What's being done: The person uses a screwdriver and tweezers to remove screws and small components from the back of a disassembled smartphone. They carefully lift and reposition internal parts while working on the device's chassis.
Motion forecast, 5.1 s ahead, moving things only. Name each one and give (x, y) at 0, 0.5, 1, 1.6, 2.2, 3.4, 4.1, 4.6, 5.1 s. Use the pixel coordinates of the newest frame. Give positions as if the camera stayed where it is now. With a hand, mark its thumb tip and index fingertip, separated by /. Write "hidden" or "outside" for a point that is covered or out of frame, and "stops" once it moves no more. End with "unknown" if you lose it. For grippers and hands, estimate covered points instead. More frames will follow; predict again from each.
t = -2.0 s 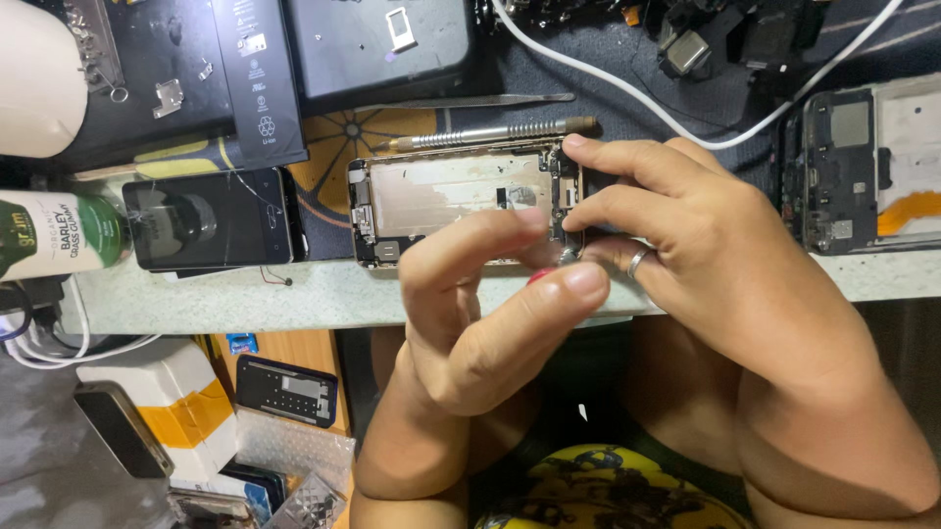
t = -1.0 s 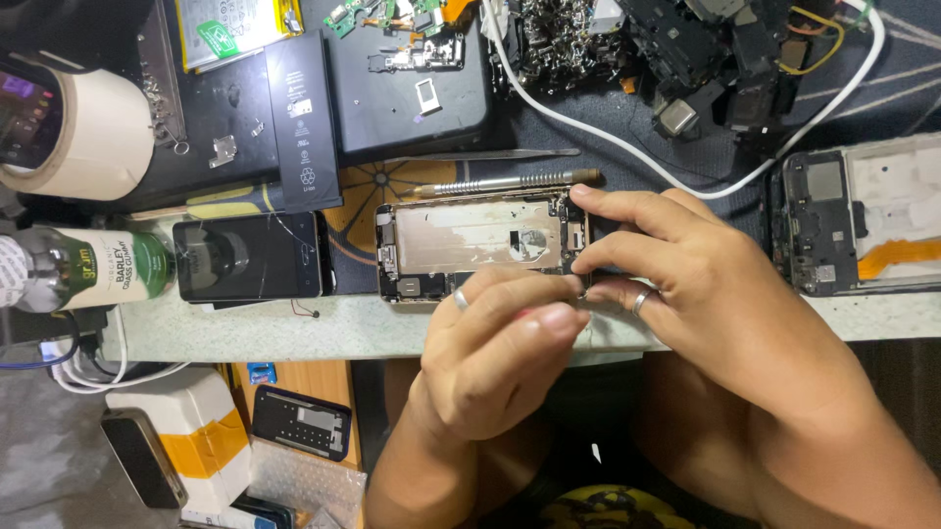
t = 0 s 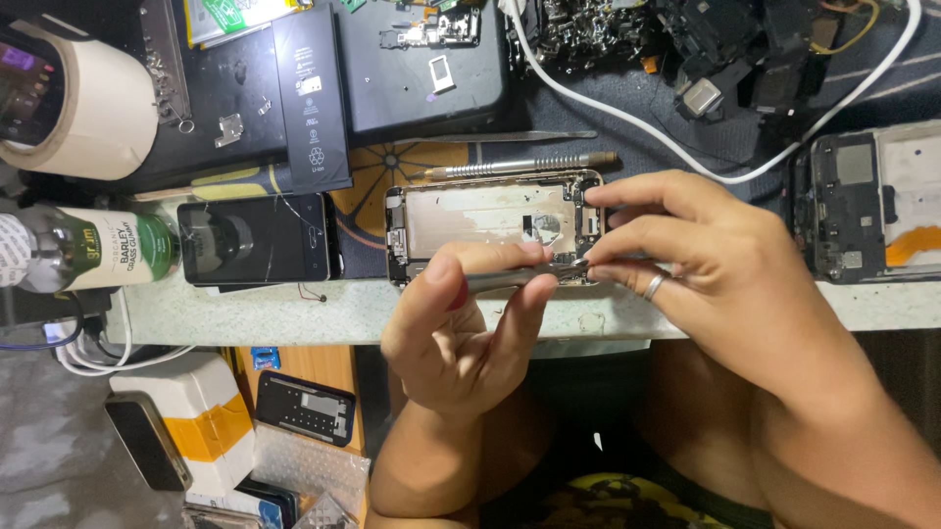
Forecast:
silver screwdriver with red cap: (503, 278) (475, 274) (478, 281) (464, 284) (451, 280) (524, 276) (536, 283) (551, 281) (574, 269)
left hand: (545, 284)/(439, 263) (506, 288)/(397, 260) (508, 299)/(390, 270) (489, 295)/(369, 278) (488, 282)/(374, 280) (550, 277)/(491, 271) (577, 277)/(524, 278) (589, 281)/(541, 282) (626, 299)/(631, 259)
right hand: (611, 271)/(601, 247) (608, 267)/(601, 244) (603, 279)/(602, 249) (616, 276)/(598, 250) (588, 286)/(585, 226) (585, 310)/(607, 199) (585, 295)/(610, 192) (592, 294)/(606, 188) (582, 295)/(605, 183)

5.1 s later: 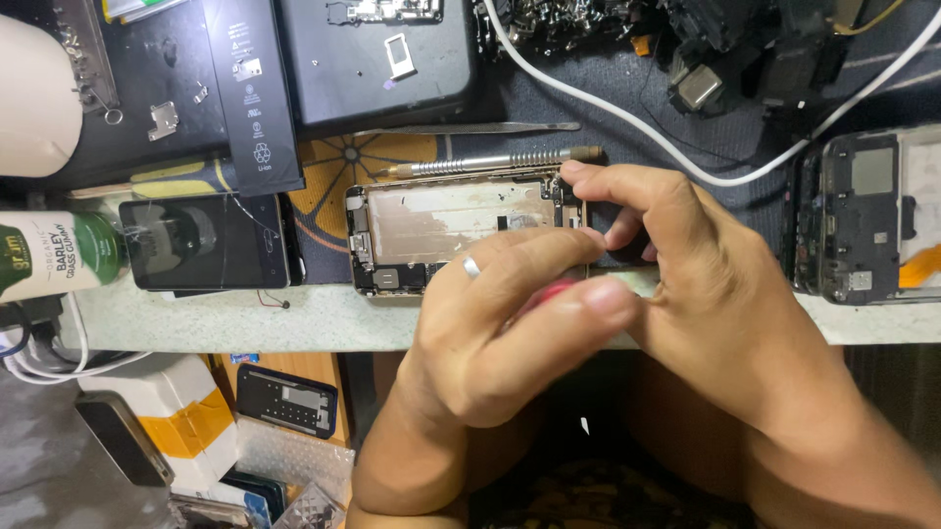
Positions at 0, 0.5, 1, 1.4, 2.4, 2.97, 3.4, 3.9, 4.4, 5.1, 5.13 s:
silver screwdriver with red cap: (553, 291) (570, 271) (551, 270) (570, 272) (532, 252) (498, 255) (501, 266) (496, 282) (341, 297) (324, 300) (324, 300)
tiny screw: hidden hidden hidden hidden hidden hidden hidden (565, 256) (514, 187) (433, 77) (435, 77)
left hand: (613, 319)/(617, 288) (624, 290)/(626, 260) (611, 277)/(612, 254) (621, 292)/(629, 269) (593, 269)/(589, 243) (565, 262)/(543, 234) (536, 260)/(465, 240) (531, 273)/(432, 270) (362, 288)/(193, 309) (364, 295)/(197, 313) (363, 296)/(197, 314)
right hand: (566, 304)/(591, 180) (585, 277)/(589, 179) (606, 287)/(595, 179) (582, 286)/(587, 184) (577, 291)/(582, 186) (581, 297)/(578, 184) (575, 280)/(577, 210) (577, 265)/(576, 234) (481, 155)/(481, 137) (454, 84)/(447, 68) (455, 85)/(447, 68)

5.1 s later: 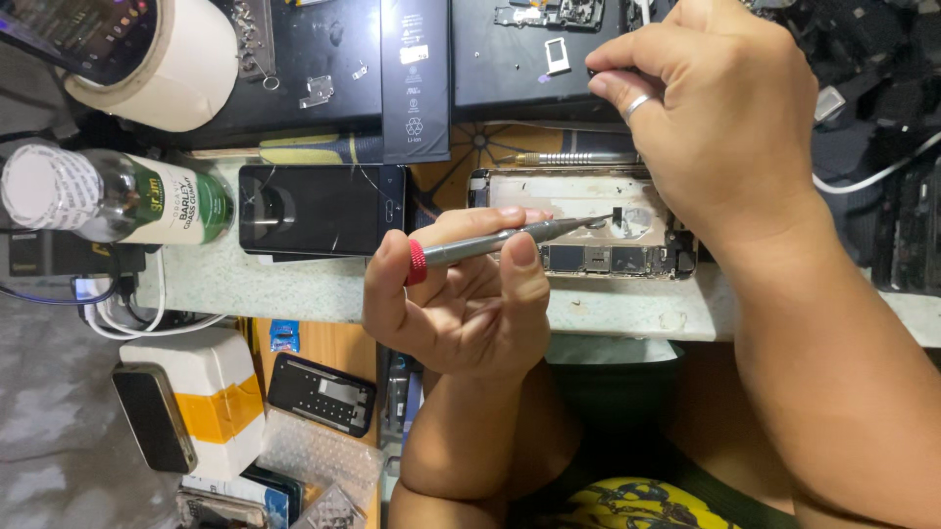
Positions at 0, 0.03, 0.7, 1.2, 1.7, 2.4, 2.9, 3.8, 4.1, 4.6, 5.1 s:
silver screwdriver with red cap: (497, 241) (497, 241) (502, 241) (618, 257) (647, 245) (656, 236) (659, 239) (664, 265) (646, 263) (652, 273) (660, 282)
left hand: (523, 245)/(391, 234) (522, 246)/(390, 235) (527, 247)/(393, 236) (632, 262)/(582, 251) (652, 253)/(641, 225) (656, 244)/(646, 211) (654, 244)/(648, 212) (673, 273)/(652, 246) (656, 266)/(636, 252) (664, 275)/(638, 263) (675, 289)/(655, 271)
right hand: (609, 82)/(609, 67) (610, 83)/(609, 67) (691, 114)/(687, 92) (688, 302)/(702, 241) (683, 289)/(698, 255) (676, 304)/(696, 231) (678, 298)/(695, 239) (693, 293)/(714, 251) (692, 293)/(713, 254) (689, 299)/(706, 252) (685, 295)/(697, 251)

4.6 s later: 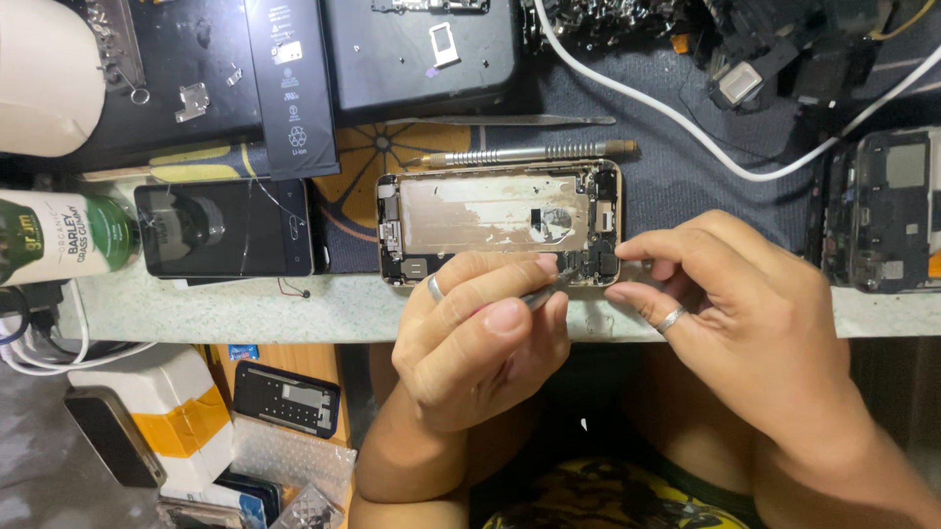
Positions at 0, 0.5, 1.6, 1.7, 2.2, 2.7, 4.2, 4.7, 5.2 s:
silver screwdriver with red cap: (540, 297) (552, 304) (559, 329) (561, 330) (559, 335) (570, 336) (594, 326) (564, 315) (564, 315)
left hand: (566, 289)/(506, 299) (581, 302)/(532, 302) (602, 318)/(584, 340) (606, 326)/(587, 345) (600, 315)/(583, 358) (612, 316)/(592, 361) (632, 370)/(621, 369) (610, 298)/(585, 331) (610, 296)/(585, 328)

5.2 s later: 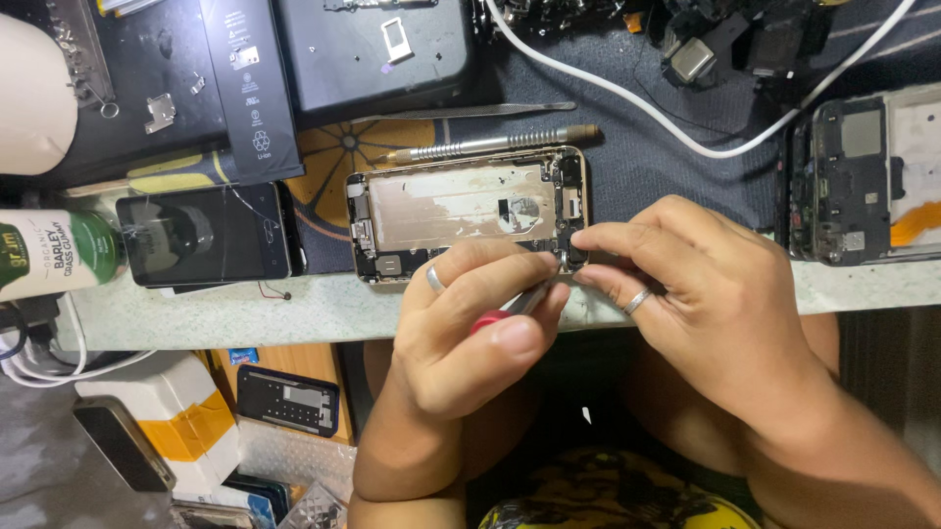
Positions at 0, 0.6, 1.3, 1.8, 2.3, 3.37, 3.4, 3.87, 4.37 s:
silver screwdriver with red cap: (522, 303) (478, 279) (449, 278) stops
left hand: (571, 282)/(536, 314) (531, 272)/(436, 253) (475, 276)/(420, 282) (476, 280)/(418, 291) (475, 280)/(419, 297) (470, 280)/(415, 298) stops

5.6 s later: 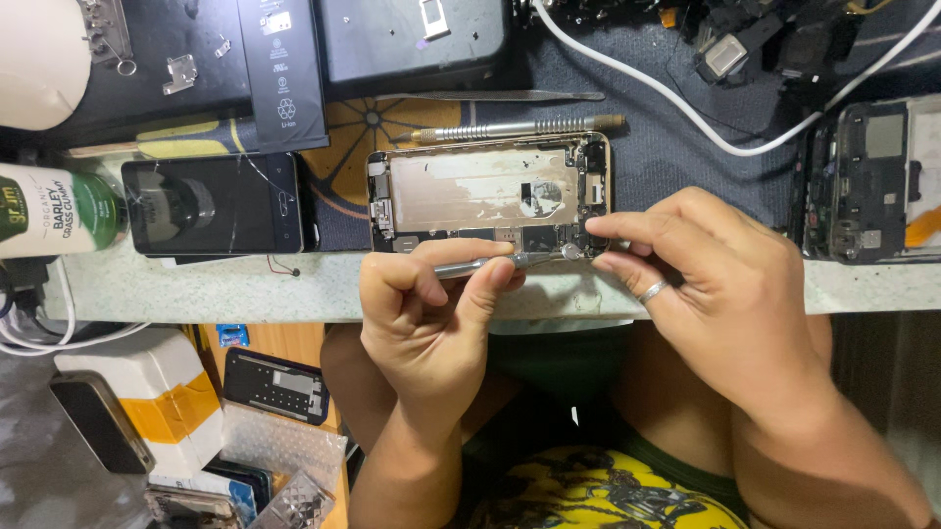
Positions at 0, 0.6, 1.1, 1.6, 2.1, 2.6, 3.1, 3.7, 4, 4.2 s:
silver screwdriver with red cap: (470, 267) (468, 271) (467, 272) (477, 275) (484, 278) (461, 281) (467, 288) (457, 300) (340, 331) (300, 309)
small metal bracket: (570, 250) (569, 259) (562, 250) (574, 251) (578, 255) (553, 247) (558, 257) (555, 269) (437, 267) hidden
left hand: (499, 267)/(439, 284) (492, 271)/(431, 285) (501, 274)/(438, 293) (514, 277)/(451, 300) (519, 282)/(459, 305) (494, 282)/(433, 300) (494, 291)/(427, 297) (491, 300)/(409, 308) (373, 320)/(247, 333) (319, 311)/(208, 319)
right hand: (600, 265)/(600, 217) (601, 263)/(603, 240) (613, 262)/(615, 241) (609, 259)/(622, 235) (612, 264)/(601, 239) (619, 265)/(608, 243) (593, 278)/(597, 248) (589, 274)/(595, 238) (568, 284)/(580, 214) (540, 293)/(540, 228)

